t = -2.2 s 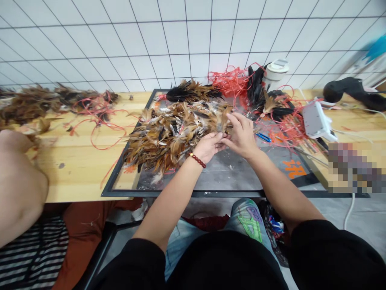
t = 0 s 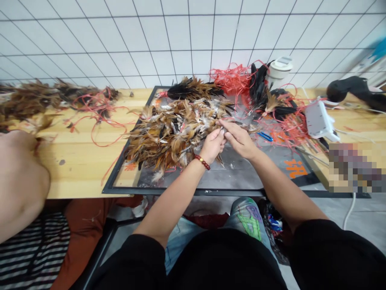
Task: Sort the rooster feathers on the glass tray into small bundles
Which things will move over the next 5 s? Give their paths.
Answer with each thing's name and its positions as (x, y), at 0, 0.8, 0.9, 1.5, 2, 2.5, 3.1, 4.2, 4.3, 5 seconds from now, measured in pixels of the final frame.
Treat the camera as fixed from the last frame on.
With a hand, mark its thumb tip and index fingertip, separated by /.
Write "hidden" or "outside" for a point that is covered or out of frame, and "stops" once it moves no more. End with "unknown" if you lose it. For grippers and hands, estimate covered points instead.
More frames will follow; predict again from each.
small bundle of brown feathers: (219, 147) (218, 145) (217, 146) (219, 148) (219, 148) (215, 147) (216, 145) (211, 144) (213, 146) (226, 142)
left hand: (226, 128)/(223, 136) (224, 127)/(221, 137) (224, 129)/(222, 137) (232, 131)/(227, 141) (231, 132)/(229, 140) (219, 125)/(218, 132) (221, 123)/(220, 130) (208, 120)/(207, 128) (213, 122)/(211, 129) (228, 144)/(228, 151)
right hand: (224, 135)/(214, 122) (223, 133)/(226, 134) (225, 131)/(227, 133) (227, 132)/(223, 130) (226, 129)/(225, 132) (273, 124)/(275, 123) (247, 122)/(244, 122) (267, 115)/(264, 111) (276, 111)/(276, 100) (228, 137)/(223, 140)

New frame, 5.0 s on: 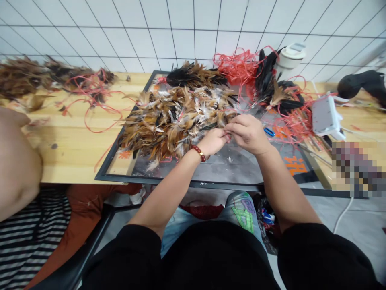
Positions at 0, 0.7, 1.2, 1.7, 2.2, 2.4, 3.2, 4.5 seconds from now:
small bundle of brown feathers: (226, 135) (218, 139) (233, 135) (232, 137) (222, 134) (217, 136) (221, 138) (220, 140)
short piece of red string: hidden hidden hidden hidden hidden hidden (234, 118) (223, 118)
left hand: (227, 137)/(227, 144) (227, 121)/(226, 129) (231, 132)/(233, 138) (232, 136)/(232, 141) (229, 122)/(226, 129) (227, 117)/(224, 125) (235, 126)/(229, 128) (227, 118)/(219, 122)
right hand: (228, 130)/(223, 132) (228, 130)/(229, 133) (233, 122)/(234, 125) (229, 123)/(232, 127) (223, 127)/(227, 130) (222, 127)/(226, 129) (229, 119)/(232, 124) (234, 117)/(235, 119)

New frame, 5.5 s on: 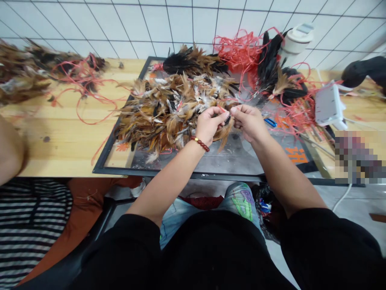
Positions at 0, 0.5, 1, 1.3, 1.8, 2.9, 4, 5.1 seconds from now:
short piece of red string: (224, 110) (230, 117) (228, 121) (224, 119) (230, 118) (225, 118) (228, 111) (227, 110)
left hand: (231, 112)/(225, 115) (229, 120)/(226, 120) (228, 127)/(227, 130) (228, 118)/(226, 124) (231, 120)/(227, 116) (223, 116)/(224, 116) (223, 111)/(221, 115) (221, 113)/(217, 120)
right hand: (227, 107)/(234, 114) (230, 109)/(231, 113) (226, 118)/(228, 121) (226, 117)/(227, 117) (225, 115)/(228, 118) (223, 117)/(223, 115) (234, 110)/(231, 110) (230, 112)/(227, 113)

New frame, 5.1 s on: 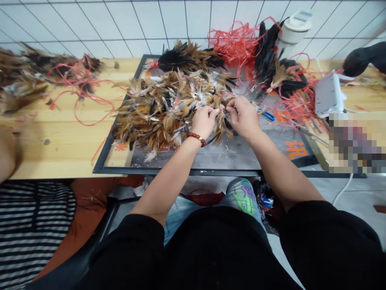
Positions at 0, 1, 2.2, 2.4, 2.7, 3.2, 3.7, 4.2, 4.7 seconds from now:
small bundle of brown feathers: (221, 125) (216, 117) (225, 118) (226, 118) (229, 117) (225, 118) (224, 118) (230, 123) (230, 123)
short piece of red string: (223, 106) (226, 100) (227, 97) (227, 98) (228, 99) (225, 101) (223, 101) (228, 105) (227, 106)
left hand: (217, 109)/(213, 116) (216, 95)/(217, 110) (213, 109)/(216, 100) (216, 114)/(218, 109) (225, 112)/(220, 115) (216, 113)/(214, 116) (216, 111)/(218, 115) (225, 109)/(222, 113) (222, 107)/(226, 104)
right hand: (226, 107)/(223, 108) (228, 102)/(230, 108) (236, 93)/(236, 102) (236, 94)/(236, 102) (232, 95)/(234, 105) (228, 97)/(233, 106) (224, 104)/(232, 98) (220, 110)/(229, 105) (220, 110)/(233, 104)

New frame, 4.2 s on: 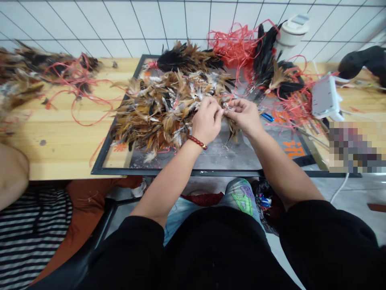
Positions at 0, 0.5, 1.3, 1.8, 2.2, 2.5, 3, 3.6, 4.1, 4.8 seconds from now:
small bundle of brown feathers: (230, 123) (230, 124) (232, 127) (228, 130) (216, 130) (217, 131) (219, 127) (221, 128) (223, 126) (219, 129)
short piece of red string: (228, 106) (227, 107) (224, 107) (226, 111) (221, 111) (220, 113) (221, 111) (223, 108) (225, 106) (224, 109)
left hand: (226, 110)/(222, 114) (222, 107)/(226, 105) (219, 114)/(226, 115) (225, 113)/(225, 115) (221, 108)/(218, 109) (219, 113)/(218, 110) (223, 109)/(220, 113) (223, 110)/(220, 113) (222, 112)/(219, 113) (222, 116)/(216, 113)
right hand: (220, 111)/(229, 106) (220, 111)/(233, 105) (219, 117)/(230, 107) (217, 115)/(228, 107) (221, 108)/(224, 109) (220, 111)/(225, 112) (221, 111)/(221, 108) (221, 111)/(223, 113) (225, 106)/(225, 109) (224, 116)/(221, 115)

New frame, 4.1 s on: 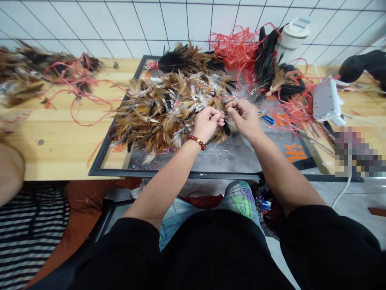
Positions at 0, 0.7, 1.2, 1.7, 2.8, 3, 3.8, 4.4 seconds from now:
small bundle of brown feathers: (223, 128) (219, 131) (221, 124) (220, 118) (227, 99) (228, 97) (230, 93) (278, 82)
left hand: (223, 114)/(220, 115) (222, 118)/(216, 114) (222, 117)/(220, 107) (218, 112)/(218, 101) (212, 101)/(213, 100) (212, 105)/(212, 101) (231, 114)/(226, 115) (224, 111)/(221, 110)
right hand: (225, 108)/(226, 111) (224, 118)/(221, 117) (220, 116)/(222, 116) (221, 111)/(222, 112) (238, 98)/(234, 96) (226, 105)/(225, 103) (222, 107)/(230, 114) (282, 76)/(281, 84)

